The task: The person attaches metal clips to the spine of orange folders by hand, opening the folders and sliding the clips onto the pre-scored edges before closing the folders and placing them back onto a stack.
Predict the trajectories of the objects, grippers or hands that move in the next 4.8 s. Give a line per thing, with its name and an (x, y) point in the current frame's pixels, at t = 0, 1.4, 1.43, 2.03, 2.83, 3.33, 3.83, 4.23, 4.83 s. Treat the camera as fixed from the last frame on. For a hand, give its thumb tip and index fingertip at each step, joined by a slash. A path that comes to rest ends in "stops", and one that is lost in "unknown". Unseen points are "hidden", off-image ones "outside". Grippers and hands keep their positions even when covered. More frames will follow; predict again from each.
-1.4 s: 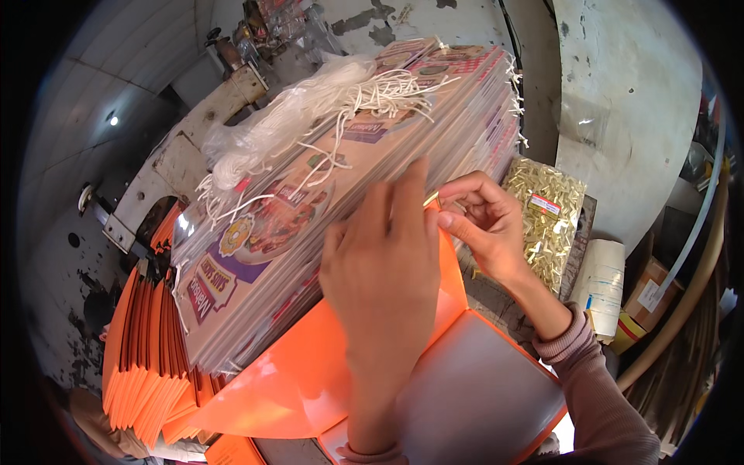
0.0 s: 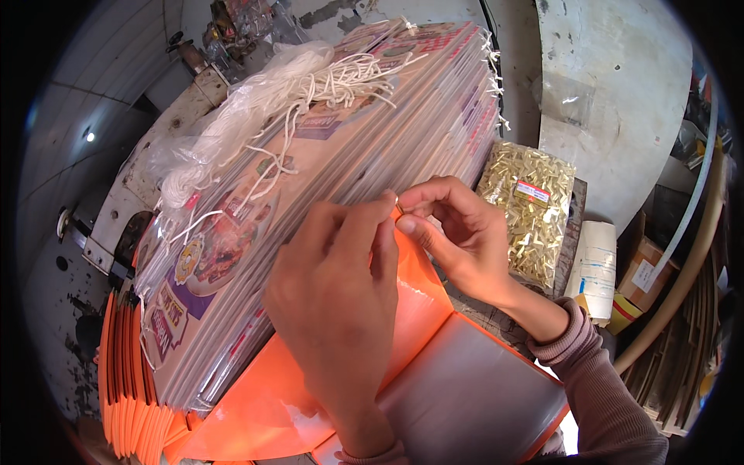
orange folder with clear sleeves: (389, 378) (395, 374) (395, 374) (412, 368) (408, 370) (406, 367) (391, 380) stops
gold metal corner clip: (398, 202) (390, 204) (388, 204) (382, 208) (380, 213) (383, 211) (384, 218) (385, 224) (385, 224)
left hand: (382, 229)/(380, 204) (381, 226)/(369, 220) (381, 227)/(371, 220) (396, 228)/(380, 222) (394, 221)/(374, 212) (397, 223)/(374, 226) (381, 256)/(367, 208) outside/(265, 464) outside
right hand: (404, 224)/(401, 204) (394, 264)/(399, 196) (395, 265)/(400, 197) (406, 256)/(415, 186) (394, 266)/(405, 182) (392, 268)/(407, 189) (455, 258)/(438, 243) (490, 253)/(475, 248) outside

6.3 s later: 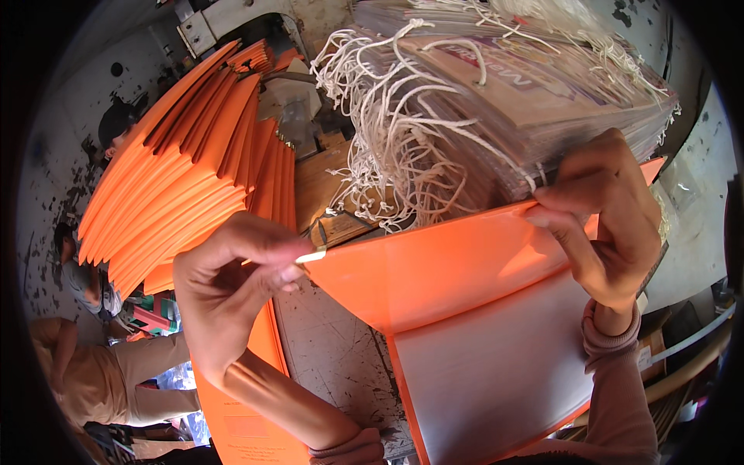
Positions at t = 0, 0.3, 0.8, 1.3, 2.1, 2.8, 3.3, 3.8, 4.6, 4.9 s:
orange folder with clear sleeves: (477, 308) (477, 308) (476, 308) (477, 307) (476, 307) (474, 305) (487, 298) (481, 317) (481, 335) (512, 328)
gold metal corner clip: (664, 159) (664, 158) (660, 154) (661, 154) (659, 153) (663, 154) (667, 160) (642, 215) (603, 367) (635, 355)
gold metal corner clip: (310, 258) (311, 265) (317, 280) (303, 278) (310, 272) (312, 259) (283, 250) (282, 332) (412, 458) (436, 460)
left hand: (298, 269)/(290, 250) (306, 277)/(294, 261) (280, 287)/(294, 297) (259, 271)/(290, 264) (269, 284)/(285, 296) (293, 298)/(285, 287) (256, 290)/(263, 243) (211, 400)/(235, 326) outside/(504, 449) outside
right hand: (539, 219)/(554, 194) (533, 225)/(544, 204) (522, 222)/(543, 200) (519, 224)/(536, 212) (519, 229)/(540, 213) (519, 222)/(534, 213) (605, 267)/(615, 250) (602, 358)/(600, 353) (555, 393)/(550, 369) (605, 382)/(601, 358)

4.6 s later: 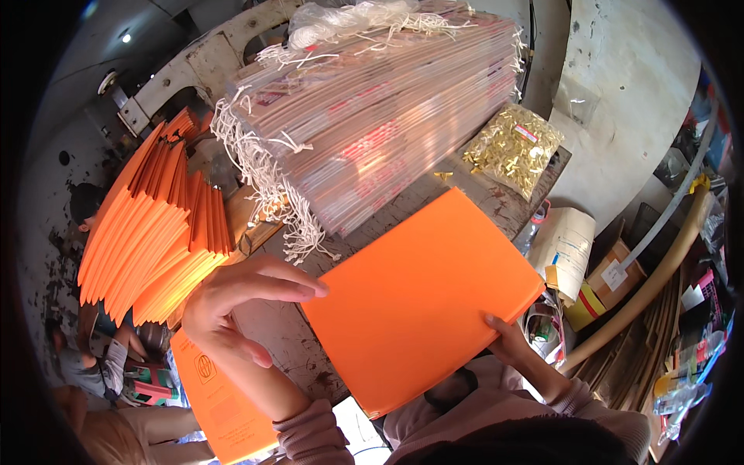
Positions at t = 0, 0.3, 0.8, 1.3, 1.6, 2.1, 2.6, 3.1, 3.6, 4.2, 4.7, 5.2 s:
orange folder with clear sleeves: (418, 300) (442, 284) (571, 102) (428, 301) (427, 303) (380, 252) (380, 242) (370, 205) (399, 210) (414, 211) (413, 216) (409, 222)
gold metal corner clip: (543, 285) (574, 262) hidden hidden hidden hidden hidden hidden hidden hidden hidden hidden
gold metal corner clip: (374, 416) (392, 410) hidden hidden hidden hidden hidden hidden hidden hidden hidden hidden
gold metal corner clip: hidden hidden hidden hidden hidden hidden hidden hidden (470, 82) (440, 99) (443, 102) (434, 105)
left hand: (264, 384)/(304, 293) (265, 402)/(296, 311) (277, 463)/(256, 409) (329, 386)/(326, 375) (331, 376)/(327, 365) (264, 279)/(246, 258) (248, 265)/(208, 253) (150, 267)/(132, 250) (412, 121)/(402, 86) (419, 99)/(415, 80) (418, 97)/(415, 80) (425, 85)/(424, 71)
right hand: (488, 319)/(480, 302) (531, 289)/(521, 271) (647, 186)/(643, 169) (442, 375)/(424, 362) (432, 401)/(425, 367) (318, 179)/(321, 157) (478, 143)/(469, 136) (482, 163)/(473, 157) (467, 58)/(463, 51) (450, 72)/(443, 64) (449, 78)/(444, 70) (448, 80)/(445, 73)

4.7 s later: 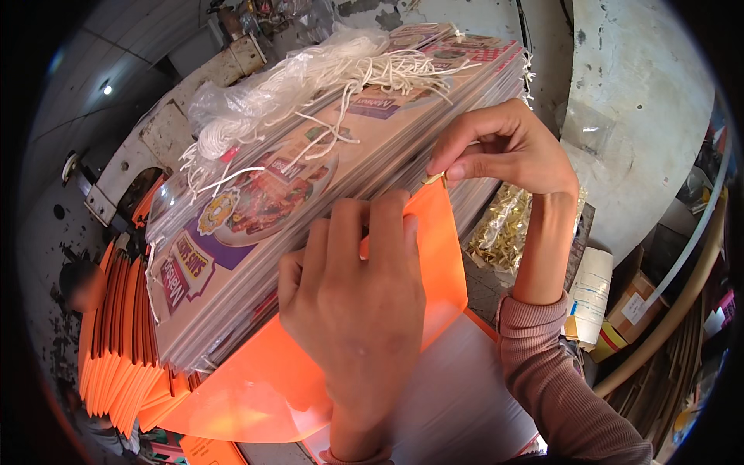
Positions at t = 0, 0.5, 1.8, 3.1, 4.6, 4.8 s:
orange folder with clear sleeves: (407, 372) (403, 372) (402, 368) (399, 359) (330, 428) (332, 423)
gold metal corner clip: (436, 178) (425, 184) (442, 192) (479, 138) (384, 236) (406, 213)
left hand: (397, 228)/(389, 208) (406, 207)/(402, 183) (413, 226)/(425, 205) (107, 435)/(104, 417) (172, 422)/(163, 409) (168, 409)/(159, 397)
right hand: (446, 180)/(438, 167) (445, 184)/(439, 173) (457, 202)/(448, 185) (473, 277)/(458, 265) (247, 425)/(207, 383) (253, 385)/(227, 362)

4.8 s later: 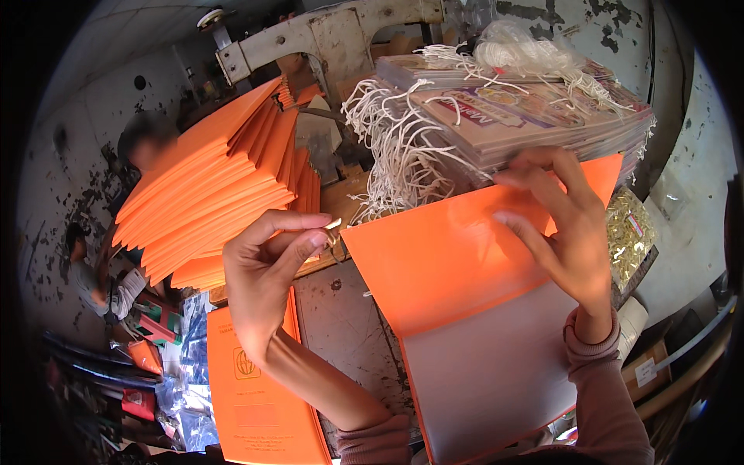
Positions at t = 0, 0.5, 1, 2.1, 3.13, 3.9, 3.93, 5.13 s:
gold metal corner clip: (332, 227) (338, 228) (344, 225) (342, 230) (346, 232) (350, 245) (351, 245) (346, 239)
left hand: (318, 237)/(316, 219) (325, 236)/(319, 220) (329, 235)/(326, 219) (335, 244)/(331, 222) (321, 238)/(344, 223) (319, 266)/(336, 258) (321, 267)/(336, 258) (321, 256)/(341, 235)
right hand: (505, 216)/(511, 183) (503, 214)/(508, 182) (505, 211)/(508, 180) (503, 207)/(509, 178) (493, 208)/(499, 188) (475, 220)/(481, 201) (474, 220)/(480, 201) (471, 212)/(479, 197)

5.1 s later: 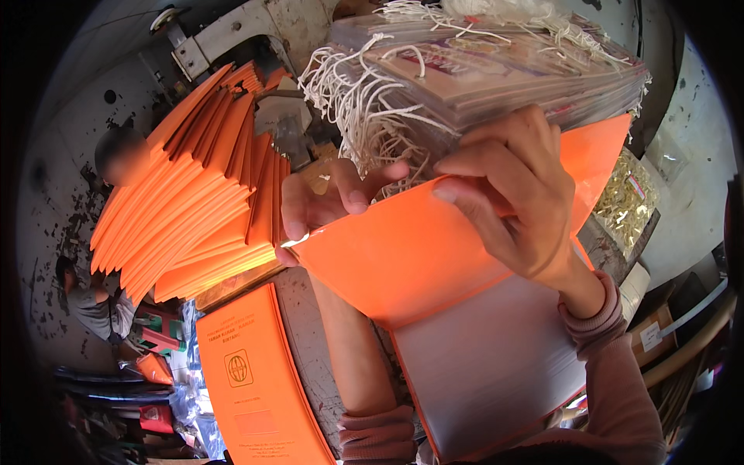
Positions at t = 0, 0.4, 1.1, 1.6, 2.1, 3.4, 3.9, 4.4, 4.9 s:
orange folder with clear sleeves: (474, 295) (470, 317) (490, 320) (488, 307) (491, 311) (503, 249) (482, 222) (480, 277) (478, 279)
gold metal corner clip: hidden hidden hidden hidden hidden (671, 197) (626, 117) (654, 172) hidden
gold metal corner clip: hidden hidden hidden hidden hidden (336, 333) (311, 239) (269, 327) (267, 314)
gold metal corner clip: (629, 115) (646, 120) (648, 122) (638, 120) (645, 120) (632, 118) (621, 112) (649, 162) (658, 156)
gold metal corner clip: (294, 243) (294, 244) (286, 225) (283, 228) (287, 216) (301, 211) (309, 224) (264, 315) (263, 299)
left hand: (268, 267)/(286, 240) (260, 267)/(279, 221) (325, 253)/(265, 230) (313, 250)/(281, 228) (322, 244)/(294, 218) (371, 345)/(337, 317) (353, 283)/(338, 258) (329, 347)/(284, 314) (323, 346)/(248, 264)
right hand: (448, 190)/(455, 171) (447, 189)/(454, 170) (347, 241)/(306, 215) (339, 246)/(331, 226) (353, 234)/(323, 212) (620, 214)/(618, 192) (593, 177)/(591, 160) (597, 228)/(601, 191) (626, 201)/(638, 144)

